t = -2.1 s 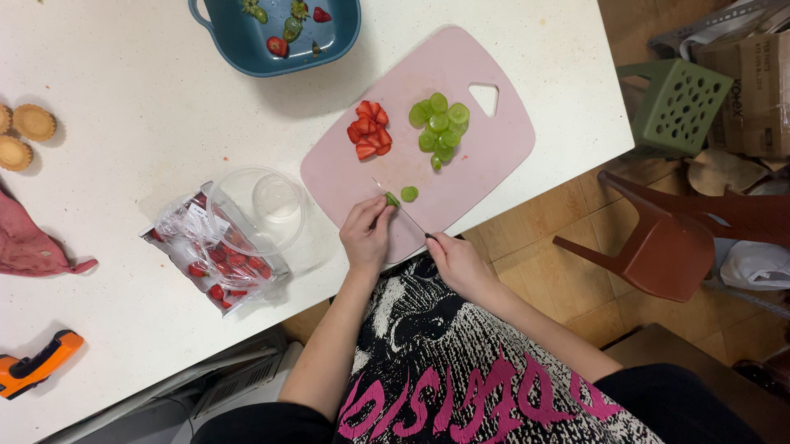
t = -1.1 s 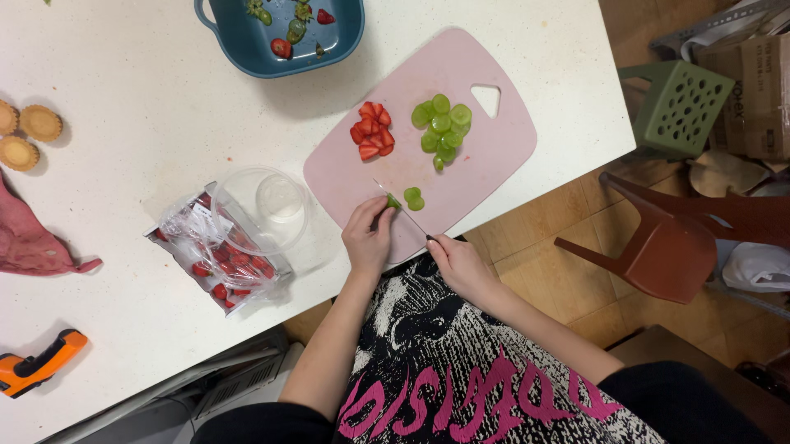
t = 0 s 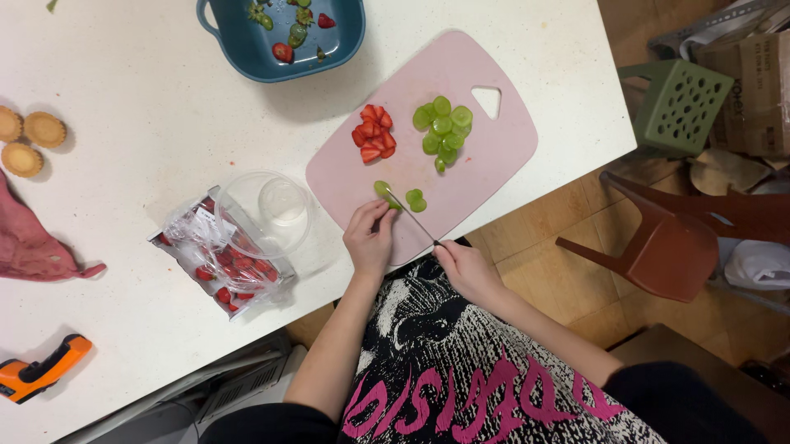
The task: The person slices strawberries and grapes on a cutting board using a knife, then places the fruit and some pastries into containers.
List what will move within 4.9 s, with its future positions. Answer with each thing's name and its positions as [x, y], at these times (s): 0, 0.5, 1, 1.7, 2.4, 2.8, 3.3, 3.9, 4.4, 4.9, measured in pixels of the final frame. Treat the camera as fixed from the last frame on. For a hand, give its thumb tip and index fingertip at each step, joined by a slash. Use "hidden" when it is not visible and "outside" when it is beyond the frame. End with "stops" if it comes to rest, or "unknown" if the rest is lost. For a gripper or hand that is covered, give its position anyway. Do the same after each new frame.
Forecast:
black-handled knife: [426, 232] [422, 230] [420, 228] [416, 225] [446, 249] [436, 216] [427, 217] [413, 164] [442, 148] [454, 114]
green grape slice: [413, 196] [413, 196] [413, 196] [413, 196] [413, 196] [413, 196] [413, 196] hidden hidden [432, 154]
left hand: [392, 210]/[385, 205] [391, 210]/[386, 205] [393, 209]/[390, 204] [394, 210]/[391, 206] [396, 208]/[392, 202] [404, 211]/[396, 195] [389, 208]/[379, 206] [395, 206]/[387, 190] [404, 199]/[401, 193] [401, 200]/[399, 195]
right hand: [439, 251]/[439, 254] [435, 248]/[435, 253] [433, 247]/[433, 250] [426, 242]/[429, 245] [461, 269]/[467, 276] [452, 241]/[445, 255] [445, 241]/[439, 257] [423, 194]/[428, 183] [434, 188]/[436, 191] [432, 156]/[438, 158]

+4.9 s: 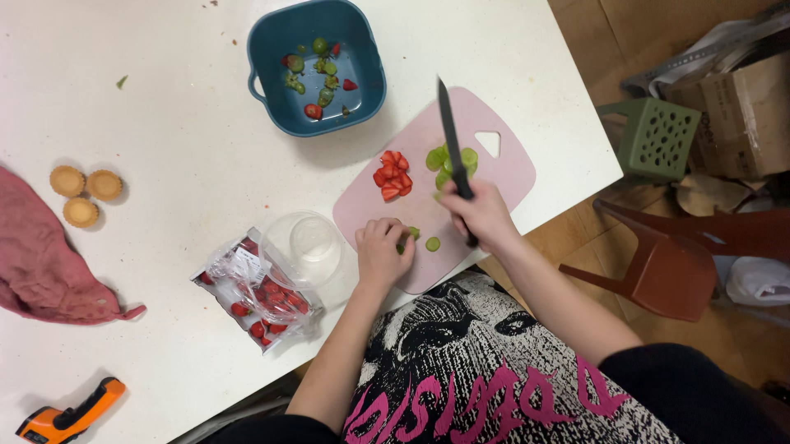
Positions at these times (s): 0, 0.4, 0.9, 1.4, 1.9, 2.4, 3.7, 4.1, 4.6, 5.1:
black-handled knife: [457, 160] [423, 109] [404, 220] [471, 159] [484, 170] [476, 169] [484, 175] [459, 182] [387, 215] [694, 171]
green grape slice: [432, 243] [432, 243] [421, 249] [458, 204] hidden hidden hidden hidden hidden hidden
green grape slice: [413, 232] [404, 231] [404, 231] [424, 220] [424, 227] [419, 228] [419, 228] [419, 228] [414, 227] [640, 284]
left hand: [411, 237]/[409, 232] [389, 231]/[384, 224] [393, 234]/[388, 229] [418, 222]/[412, 218] [418, 226]/[413, 222] [401, 242]/[390, 236] [418, 206]/[405, 195] [389, 254]/[378, 245] [392, 253]/[379, 245] outside
right hand: [440, 196]/[445, 198] [415, 153]/[419, 147] [425, 248]/[424, 228] [461, 203]/[472, 192] [480, 206]/[485, 199] [474, 203]/[480, 196] [484, 210]/[489, 203] [465, 219]/[470, 210] [415, 225]/[412, 216] [645, 287]/[661, 246]

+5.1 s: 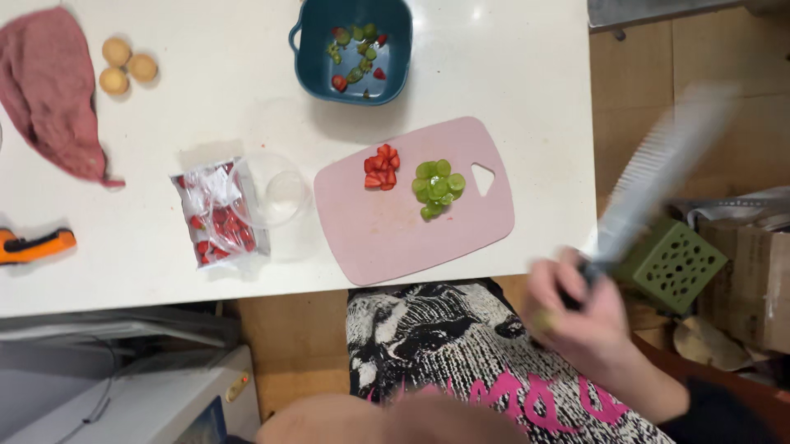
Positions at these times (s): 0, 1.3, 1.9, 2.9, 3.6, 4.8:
black-handled knife: [623, 228] [414, 211] [407, 222] [695, 182] [722, 98] [773, 27]
blue bowl with fruit scraps: [353, 51] [353, 51] [353, 51] [353, 51] [498, 59] [567, 78]
clear plastic cup: [274, 191] [274, 191] [286, 177] [676, 204] [722, 117] [789, 45]
left hand: outside [278, 230]/[259, 215] [296, 223]/[269, 182] [536, 150]/[526, 122] [485, 122]/[466, 118] [573, 131]/[558, 131]
right hand: [546, 321]/[577, 293] [402, 268]/[412, 271] [411, 242]/[416, 239] [672, 214]/[663, 195] [709, 129]/[690, 116] [771, 59]/[745, 51]

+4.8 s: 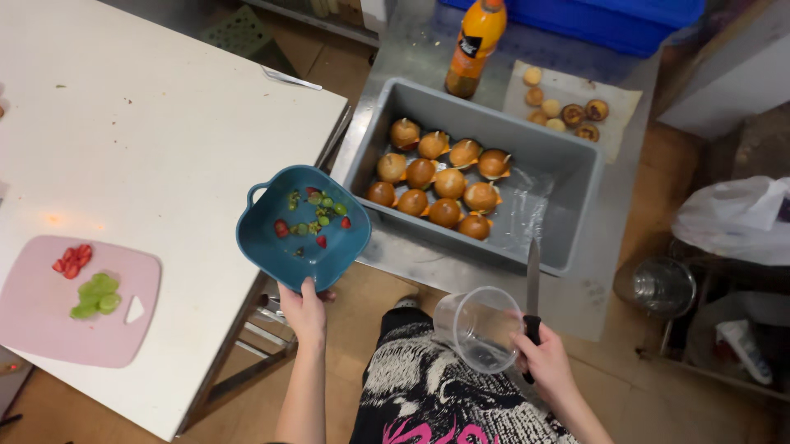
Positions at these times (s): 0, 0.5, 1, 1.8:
black-handled knife: [532, 308] [577, 303] [521, 285] [321, 209]
blue bowl with fruit scraps: [304, 228] [411, 249] [337, 275] [197, 222]
clear plastic cup: [479, 327] [521, 319] [477, 315] [295, 236]
left hand: [307, 276]/[303, 268] [395, 296]/[385, 279] [340, 322]/[336, 311] [213, 283]/[203, 284]
right hand: [513, 334]/[508, 314] [557, 327]/[551, 310] [509, 318]/[501, 301] [316, 234]/[325, 230]

